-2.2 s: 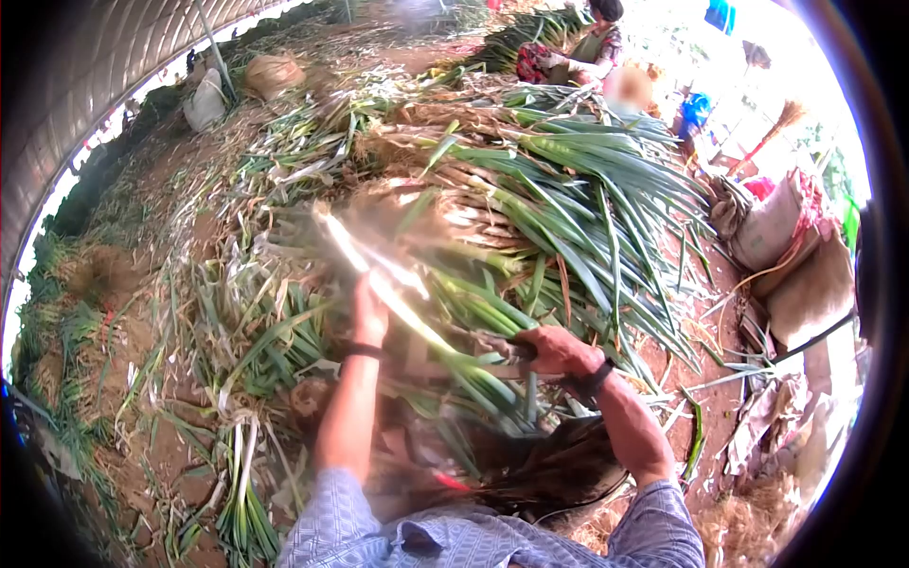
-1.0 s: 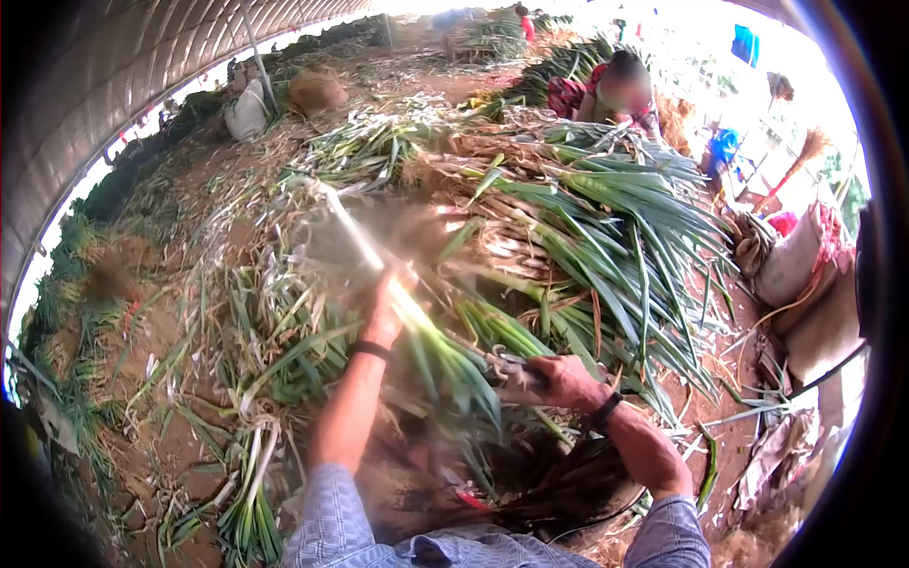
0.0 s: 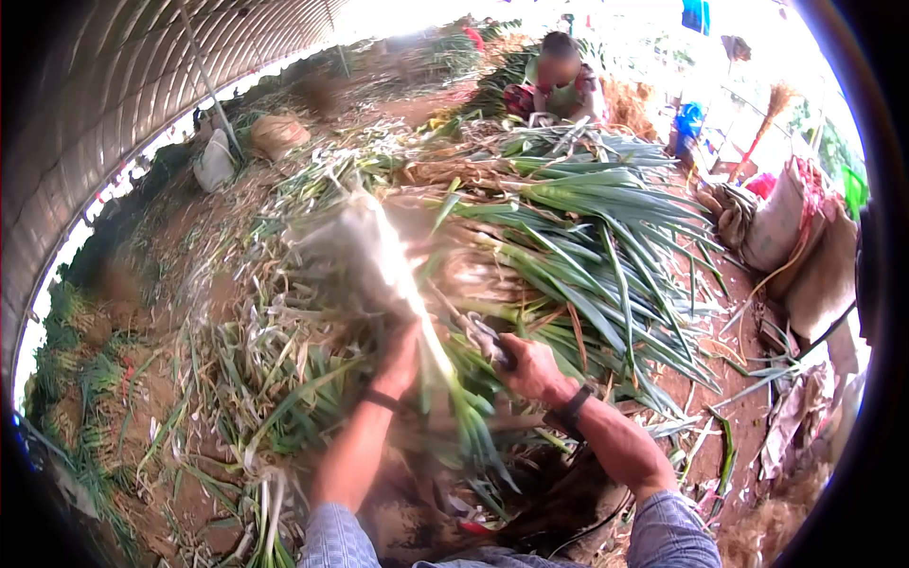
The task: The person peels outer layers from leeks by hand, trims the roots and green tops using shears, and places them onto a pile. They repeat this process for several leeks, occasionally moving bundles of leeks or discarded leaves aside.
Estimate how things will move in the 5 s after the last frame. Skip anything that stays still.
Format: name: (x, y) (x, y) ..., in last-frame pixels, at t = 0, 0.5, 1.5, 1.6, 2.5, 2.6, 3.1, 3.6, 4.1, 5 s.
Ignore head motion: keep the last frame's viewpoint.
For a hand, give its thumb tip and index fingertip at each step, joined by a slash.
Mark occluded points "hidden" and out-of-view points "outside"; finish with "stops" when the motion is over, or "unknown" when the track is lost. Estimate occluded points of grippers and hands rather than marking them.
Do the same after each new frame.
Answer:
black-handled metal trimming tool: (486, 341) (487, 340) (522, 374) (522, 374) (519, 378) (527, 370) (552, 403) (538, 392) (539, 395) (555, 401)
leek with fanned green leaves: (429, 329) (422, 330) (208, 439) (235, 482) hidden hidden hidden hidden hidden hidden
long slender leek: (443, 343) (443, 343) (443, 343) (443, 343) (450, 340) (449, 341) (469, 365) (471, 360) (468, 372) (477, 376)
left hand: (418, 319)/(433, 319) (406, 319)/(421, 320) (211, 436)/(208, 437) (230, 449)/(223, 446) (417, 319)/(416, 319) (422, 320)/(420, 319) (444, 349)/(446, 348) (471, 367)/(470, 359) (463, 381)/(465, 375) (462, 347)/(459, 351)
right hand: (497, 366)/(498, 346) (497, 359)/(495, 338) (536, 390)/(539, 381) (534, 392)/(539, 381) (534, 388)/(534, 380) (547, 382)/(543, 371) (572, 411)/(562, 399) (555, 404)/(551, 392) (555, 413)/(550, 394) (571, 421)/(563, 401)

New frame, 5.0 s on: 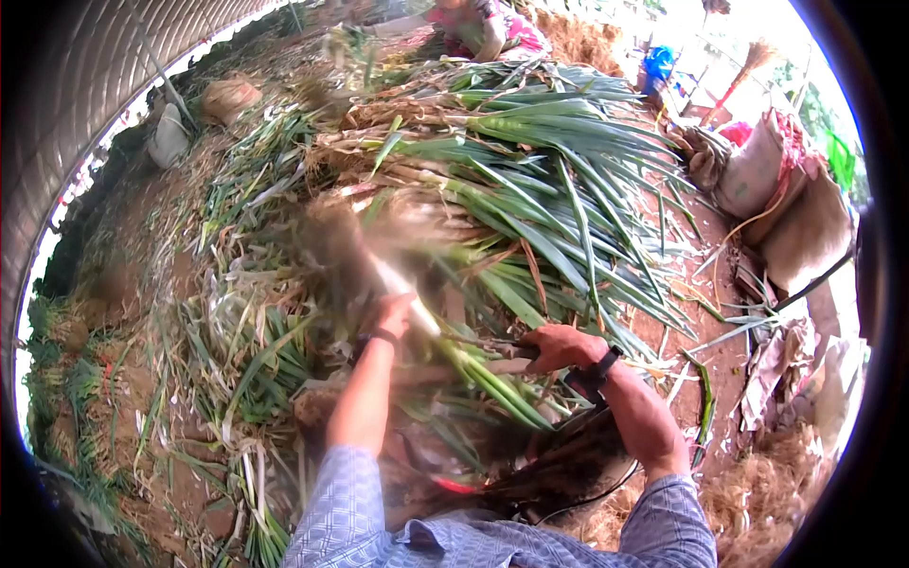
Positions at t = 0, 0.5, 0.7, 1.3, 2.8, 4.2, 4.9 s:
black-handled metal trimming tool: (511, 348) (499, 372) (497, 342) (466, 282) (454, 300) (419, 335) (414, 341)
long slender leek: (426, 324) (405, 308) (406, 298) (432, 284) (448, 322) (368, 365) (355, 373)
left hand: (412, 292)/(410, 297) (379, 258)/(382, 254) (382, 255)/(384, 253) (414, 274)/(421, 280) (421, 273)/(421, 292) (307, 273)/(323, 269) (278, 269)/(311, 281)
right hand: (530, 370)/(521, 348) (528, 383)/(514, 368) (519, 360)/(510, 340) (473, 303)/(476, 292) (455, 333)/(454, 327) (436, 352)/(438, 342) (439, 354)/(439, 342)

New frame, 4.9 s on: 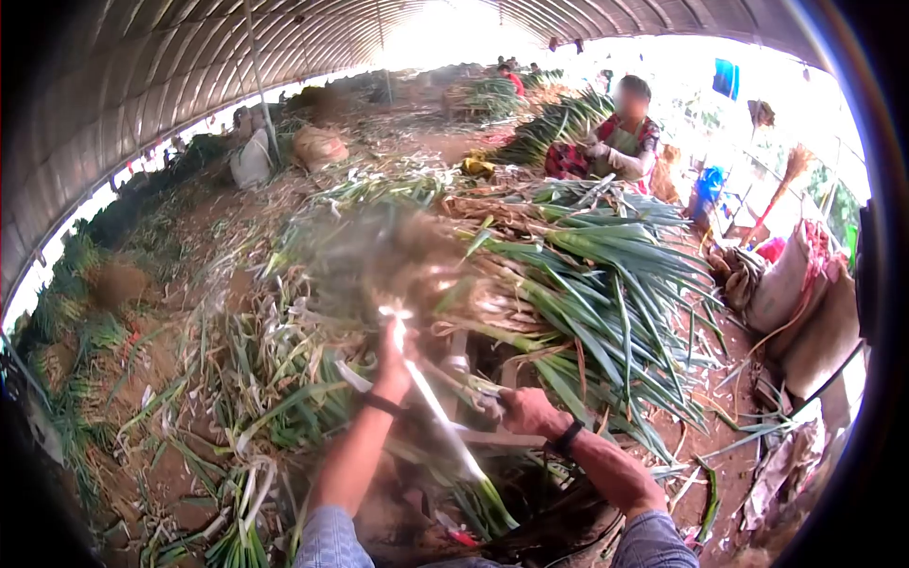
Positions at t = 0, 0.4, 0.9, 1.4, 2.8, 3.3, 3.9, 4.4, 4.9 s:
black-handled metal trimming tool: (480, 399) (494, 397) (497, 396) (493, 381) (573, 382) (574, 384) (545, 434) (519, 416) (493, 397)
long slender leek: (438, 409) (448, 394) (455, 414) (380, 362) hidden hidden hidden hidden hidden
thick leek with yellowish outer leaves: (508, 338) (508, 338) (508, 338) (508, 338) (522, 332) (510, 355) (471, 392) (466, 382) (473, 397)
left hand: (385, 313)/(407, 332) (384, 291)/(394, 296) (463, 360)/(461, 367) (347, 267)/(354, 287) (496, 339)/(498, 339) (487, 364)/(498, 366) (434, 380)/(442, 380) (438, 375)/(457, 373) (469, 399)/(487, 401)
right hand: (499, 413)/(500, 404) (504, 409)/(503, 399) (507, 417)/(505, 402) (519, 413)/(518, 397) (577, 399)/(583, 392) (585, 406)/(588, 396) (565, 449)/(559, 432) (535, 432)/(530, 416) (509, 415)/(504, 398)

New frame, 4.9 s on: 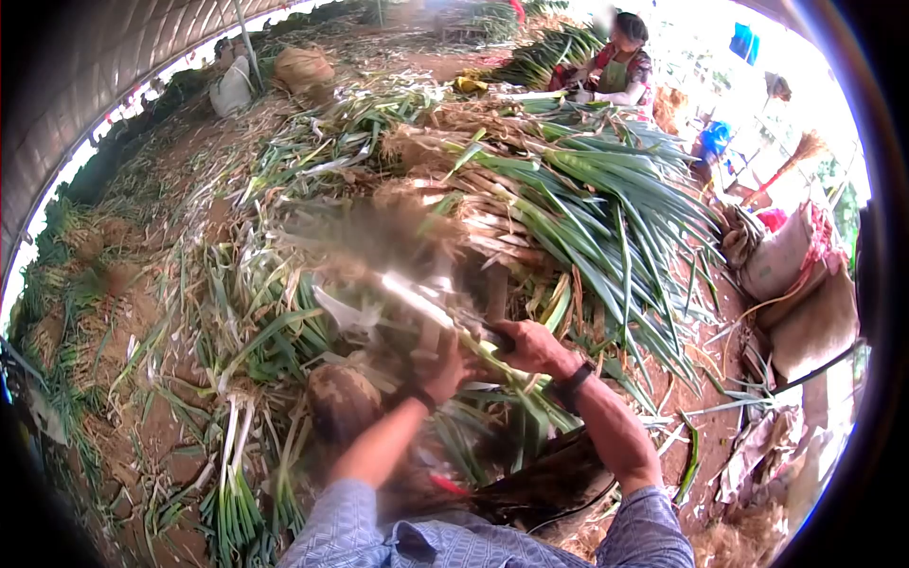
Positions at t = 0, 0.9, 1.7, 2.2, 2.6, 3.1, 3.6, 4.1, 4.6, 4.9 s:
black-handled metal trimming tool: (480, 329) (531, 349) (514, 321) (498, 311) (493, 321) (494, 330) (479, 308) (489, 336) (485, 342) (494, 348)
thick leek with yellowish outer leaves: (457, 329) (463, 327) (471, 309) (498, 324) (494, 334) (444, 324) (476, 342) (454, 344) (426, 328) (319, 313)
left hand: (454, 329)/(473, 332) (426, 314)/(425, 316) (415, 268)/(417, 272) (451, 291)/(456, 289) (430, 280)/(441, 283) (326, 232)/(374, 256) (390, 262)/(422, 297) (350, 250)/(387, 266) (374, 260)/(379, 265) (263, 259)/(262, 258)
right hand: (497, 351)/(492, 331) (548, 371)/(541, 350) (537, 346)/(530, 325) (519, 343)/(512, 319) (526, 352)/(511, 325) (524, 359)/(514, 330) (497, 331)/(494, 307) (504, 356)/(495, 325) (511, 363)/(501, 343) (521, 370)/(516, 352)

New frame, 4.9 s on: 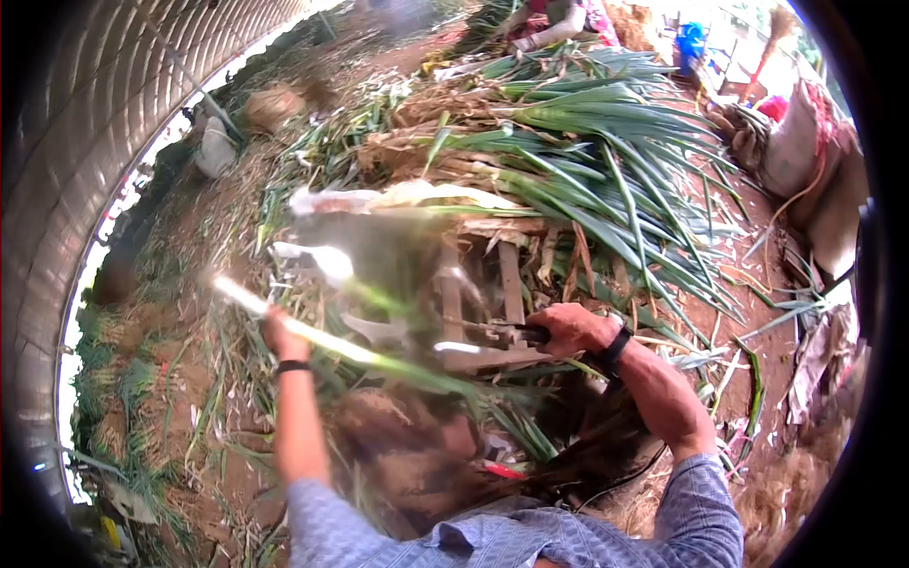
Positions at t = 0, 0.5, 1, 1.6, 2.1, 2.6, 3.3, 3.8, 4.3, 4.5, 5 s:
black-handled metal trimming tool: (508, 332) (562, 269) (571, 267) (585, 262) (568, 260) (568, 274) (556, 324) (567, 324) (579, 344) (567, 338) (574, 338)
thick leek with yellowish outer leaves: (334, 344) (210, 487) hidden hidden hidden hidden hidden hidden hidden hidden hidden
small bunch of unpeeled leeks: hidden (503, 180) (503, 180) (518, 185) (521, 207) (521, 278) (495, 318) (496, 308) (513, 319) (506, 322) (514, 332)
left hand: (276, 307)/(276, 306) (177, 420)/(162, 423) (449, 240)/(440, 230) (514, 198)/(504, 156) (504, 214)/(502, 200) (507, 278)/(513, 259) (471, 333)/(474, 332) (438, 300)/(453, 294) (464, 295)/(484, 297) (459, 296)/(480, 293) (454, 296)/(485, 288)
right hand: (541, 348)/(533, 329) (572, 298)/(575, 286) (581, 295)/(584, 289) (603, 290)/(602, 273) (589, 287)/(585, 269) (590, 302)/(587, 284) (585, 345)/(577, 328) (589, 350)/(592, 333) (603, 363)/(602, 345) (589, 351)/(587, 339) (594, 354)/(592, 345)

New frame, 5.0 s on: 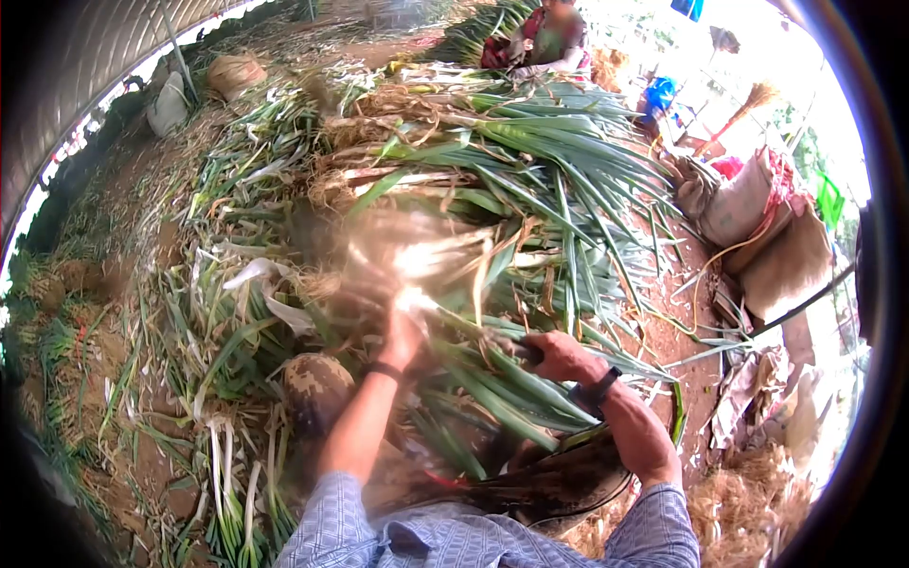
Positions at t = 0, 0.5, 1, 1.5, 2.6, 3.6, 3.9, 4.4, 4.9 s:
black-handled metal trimming tool: (508, 345) (492, 341) (480, 339) (483, 342) (467, 343) (477, 354) (479, 355) (489, 346) (490, 323)
small bunch of unpeeled leeks: (447, 334) (448, 338) (444, 338) (441, 338) (435, 339) (417, 354) (424, 363) (445, 364) (419, 292)
left hand: (389, 290)/(420, 287) (425, 312)/(445, 310) (437, 325)/(449, 325) (422, 327)/(441, 332) (400, 317)/(399, 317) (377, 339)/(379, 339) (372, 348)/(377, 344) (398, 339)/(387, 335) (375, 243)/(376, 251)
right hand: (529, 362)/(526, 353) (513, 362)/(511, 347) (511, 353)/(498, 341) (504, 365)/(499, 350) (487, 358)/(479, 341) (499, 366)/(492, 353) (495, 370)/(491, 358) (496, 370)/(490, 353) (507, 340)/(502, 321)

